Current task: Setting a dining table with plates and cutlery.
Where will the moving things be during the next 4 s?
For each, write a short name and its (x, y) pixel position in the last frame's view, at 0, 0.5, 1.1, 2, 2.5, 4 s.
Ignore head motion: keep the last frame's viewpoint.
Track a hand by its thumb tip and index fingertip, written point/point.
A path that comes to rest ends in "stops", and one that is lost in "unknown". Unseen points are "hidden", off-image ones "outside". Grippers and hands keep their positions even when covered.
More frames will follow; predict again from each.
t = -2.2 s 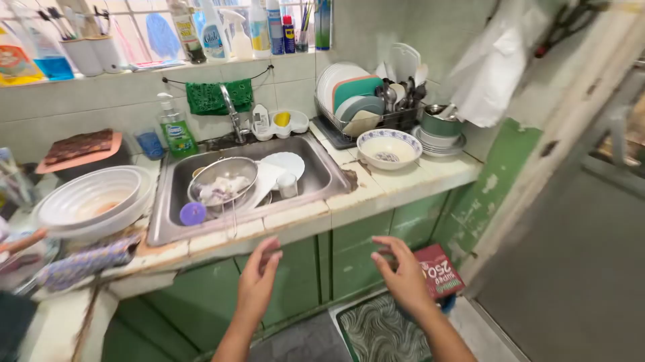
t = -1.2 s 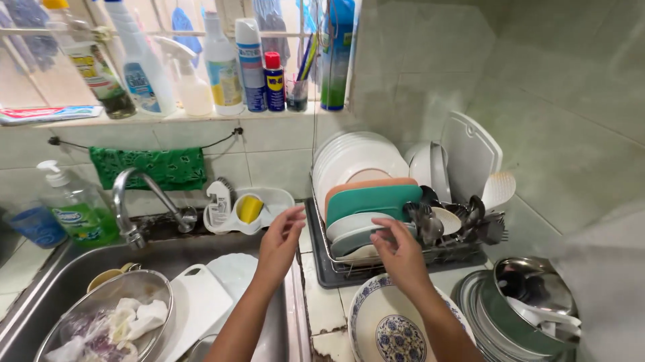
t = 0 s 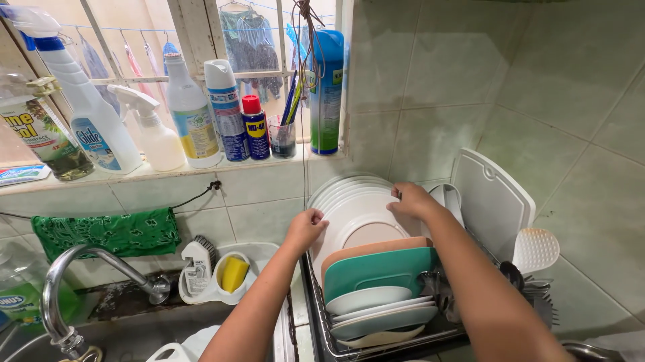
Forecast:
white dinner plate with grey-green rim: (367, 237) (373, 240) (365, 212) (351, 297) outside hidden
left hand: (326, 223)/(321, 219) (332, 225)/(327, 217) (323, 175)/(323, 171) (272, 287)/(298, 278) outside unknown
right hand: (389, 207)/(397, 196) (386, 206)/(389, 205) (388, 164)/(386, 165) outside/(416, 342) (425, 342)/(403, 330) unknown

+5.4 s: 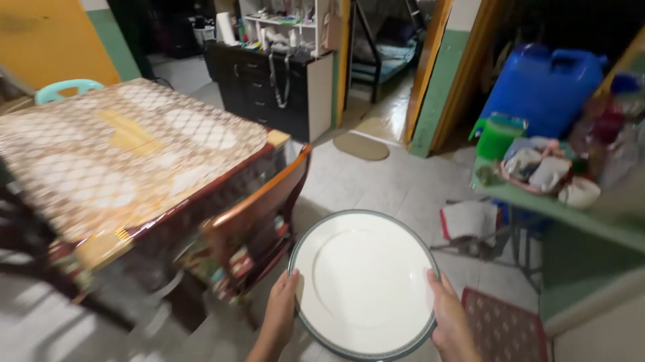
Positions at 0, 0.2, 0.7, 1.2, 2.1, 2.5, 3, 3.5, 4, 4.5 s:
white dinner plate with grey-green rim: (365, 284) (378, 221) (382, 133) (334, 101) (241, 78) (205, 70) (159, 76) (106, 93) (89, 122) (89, 122)
left hand: (292, 272)/(305, 266) (322, 212)/(331, 210) (343, 124)/(350, 128) (306, 103)/(309, 104) (219, 86)/(220, 88) (192, 79)/(192, 84) (147, 83)/(150, 88) (104, 100)/(106, 106) (94, 127)/(100, 132) (94, 128)/(102, 132)
right hand: (431, 273)/(423, 269) (432, 208)/(424, 209) (417, 127)/(413, 130) (359, 86)/(355, 89) (252, 62)/(249, 66) (208, 55)/(204, 60) (158, 62)/(154, 67) (97, 82)/(93, 85) (73, 113)/(72, 116) (74, 113)/(73, 117)

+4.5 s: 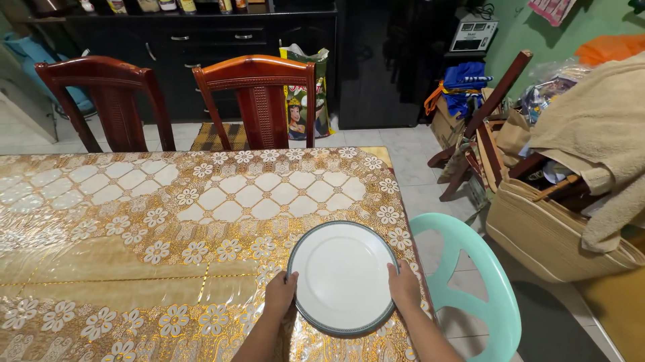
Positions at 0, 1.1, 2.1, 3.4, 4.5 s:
left hand: (296, 273)/(291, 283) outside unknown
right hand: (390, 265)/(396, 263) outside outside outside outside

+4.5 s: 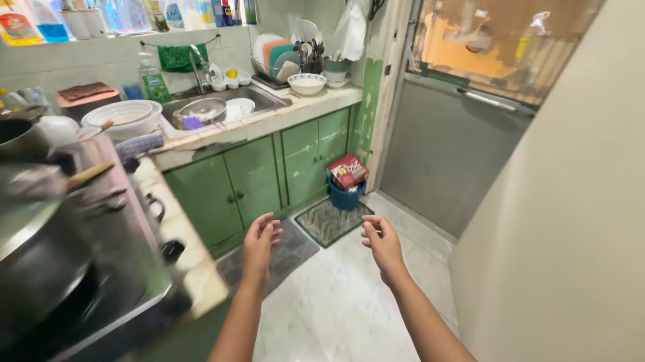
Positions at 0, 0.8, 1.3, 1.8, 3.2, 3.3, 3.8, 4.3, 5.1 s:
white dinner plate with grey-green rim: hidden (273, 49) (273, 49) (273, 49) (272, 62) (272, 61) (272, 58) (269, 45) (279, 50)
left hand: (270, 227)/(272, 217) (285, 108)/(284, 105) (266, 72)/(265, 70) (259, 48)/(258, 46) (260, 64)/(258, 66) (260, 63)/(260, 65) (258, 55)/(259, 57) (253, 38)/(253, 39) (253, 51)/(261, 54)
right hand: (367, 225)/(363, 221) (336, 97)/(333, 97) (306, 62)/(304, 63) (289, 43)/(288, 43) (279, 57)/(280, 56) (279, 56)/(280, 56) (277, 48)/(277, 51) (274, 33)/(274, 33) (295, 53)/(293, 48)

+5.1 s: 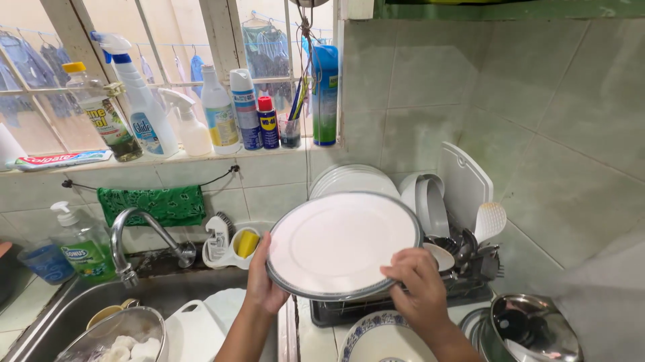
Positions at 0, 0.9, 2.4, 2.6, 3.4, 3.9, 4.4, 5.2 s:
white dinner plate with grey-green rim: (345, 244) outside hidden hidden hidden hidden hidden hidden
left hand: (264, 234)/(297, 230) outside unknown
right hand: (392, 279)/(388, 269) (254, 333)/(230, 348) unknown

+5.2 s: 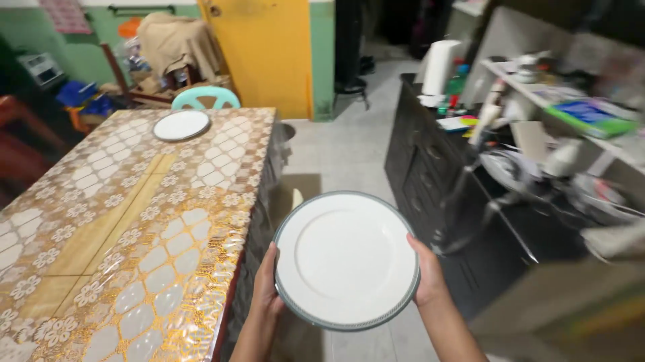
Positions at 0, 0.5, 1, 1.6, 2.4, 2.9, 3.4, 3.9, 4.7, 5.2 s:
white dinner plate with grey-green rim: (347, 260) (282, 163) (230, 151) (219, 166) (223, 152) hidden hidden hidden hidden hidden
left hand: (273, 247)/(291, 243) (229, 182)/(238, 180) (191, 181)/(200, 185) (203, 202)/(207, 208) (188, 216)/(184, 219) (264, 355)/outside outside unknown
right hand: (409, 236)/(388, 233) (309, 140)/(301, 141) (245, 137)/(239, 138) (221, 157)/(219, 157) (192, 152)/(185, 153) (162, 246)/(153, 257) outside unknown

